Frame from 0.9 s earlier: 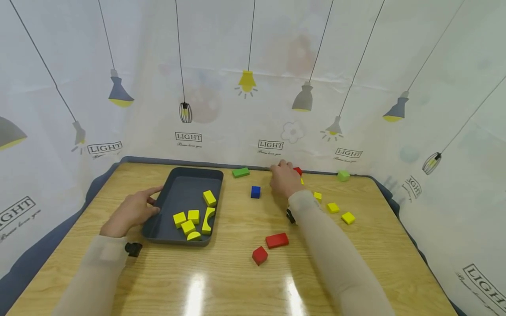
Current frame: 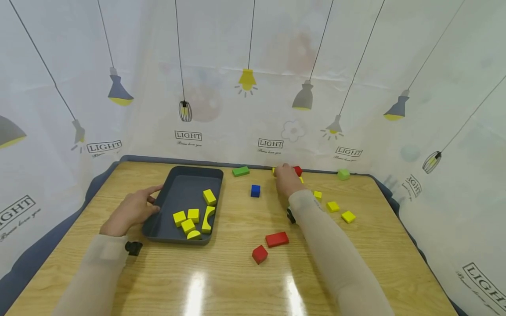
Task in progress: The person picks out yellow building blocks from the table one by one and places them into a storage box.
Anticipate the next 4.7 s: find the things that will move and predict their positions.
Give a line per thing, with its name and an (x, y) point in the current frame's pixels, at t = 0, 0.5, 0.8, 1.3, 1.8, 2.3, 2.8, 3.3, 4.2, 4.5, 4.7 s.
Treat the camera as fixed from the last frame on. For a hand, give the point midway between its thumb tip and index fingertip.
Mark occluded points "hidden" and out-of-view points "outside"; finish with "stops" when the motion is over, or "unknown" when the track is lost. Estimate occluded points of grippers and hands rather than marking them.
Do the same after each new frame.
right hand: (276, 176) (272, 176) (265, 175) (243, 175) (219, 183) (216, 186) (222, 187) (244, 187) (305, 192) (323, 200) (331, 207)

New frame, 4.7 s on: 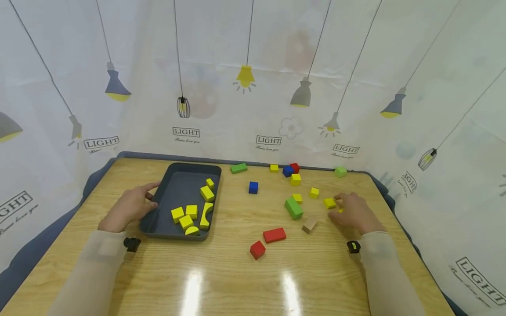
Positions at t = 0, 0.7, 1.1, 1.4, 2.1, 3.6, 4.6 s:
flat yellow square block: (341, 211) (344, 210) (344, 209) (342, 206) (331, 203) (258, 188) (196, 187)
right hand: (329, 204) (336, 208) (336, 207) (335, 204) (324, 201) (254, 189) (198, 188)

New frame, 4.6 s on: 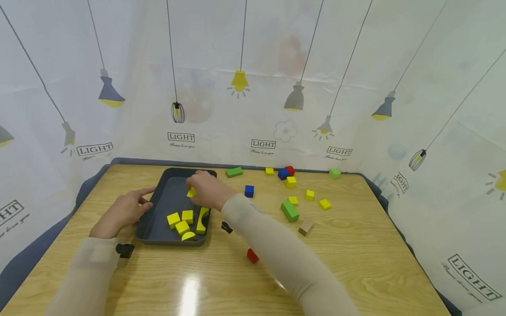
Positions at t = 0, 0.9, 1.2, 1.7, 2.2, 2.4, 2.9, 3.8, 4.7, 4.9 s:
flat yellow square block: (191, 192) (187, 206) stops
flat yellow square block: (269, 171) (269, 171) (269, 171) (269, 171) (269, 171) (269, 171) hidden hidden (261, 183) (261, 182)
right hand: (193, 193) (189, 204) (189, 203) (205, 185) (236, 174) (244, 173) (257, 174) (261, 177) (260, 183) (260, 183)

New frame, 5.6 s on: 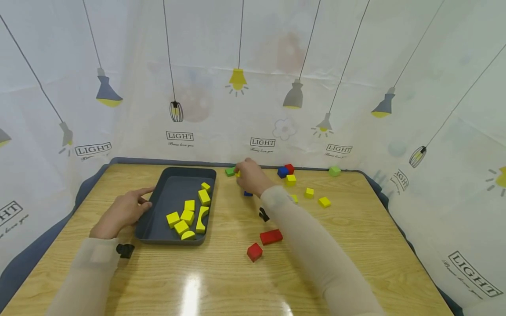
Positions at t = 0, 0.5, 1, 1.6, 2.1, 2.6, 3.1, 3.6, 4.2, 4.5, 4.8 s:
flat yellow square block: (238, 175) (213, 176) (192, 186) (194, 194) stops
right hand: (238, 175) (214, 176) (195, 185) (194, 192) (199, 188) (217, 184) (241, 181) (269, 178) (287, 180) stops

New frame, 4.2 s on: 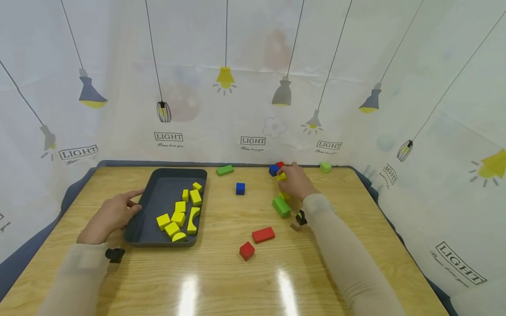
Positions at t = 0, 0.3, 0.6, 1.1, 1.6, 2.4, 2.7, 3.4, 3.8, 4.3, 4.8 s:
yellow cube: (282, 177) (282, 177) (280, 180) (272, 182) (258, 180) (222, 177) (203, 182) (173, 199) (169, 204) (162, 208) (162, 208)
right hand: (278, 178) (278, 179) (277, 180) (272, 180) (258, 179) (221, 178) (204, 182) (176, 197) (172, 202) (174, 198) (201, 186)

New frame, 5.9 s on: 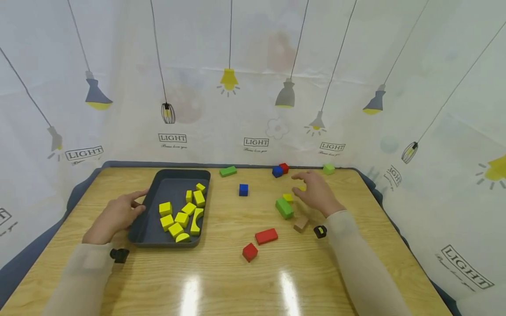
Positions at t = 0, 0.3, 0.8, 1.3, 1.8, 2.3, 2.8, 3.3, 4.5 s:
flat yellow square block: (319, 200) (319, 200) (318, 200) (318, 199) (316, 197) (300, 191) (272, 186) (238, 183) (180, 199)
right hand: (291, 183) (307, 191) (311, 197) (312, 198) (309, 195) (295, 190) (268, 185) (237, 185) (183, 198)

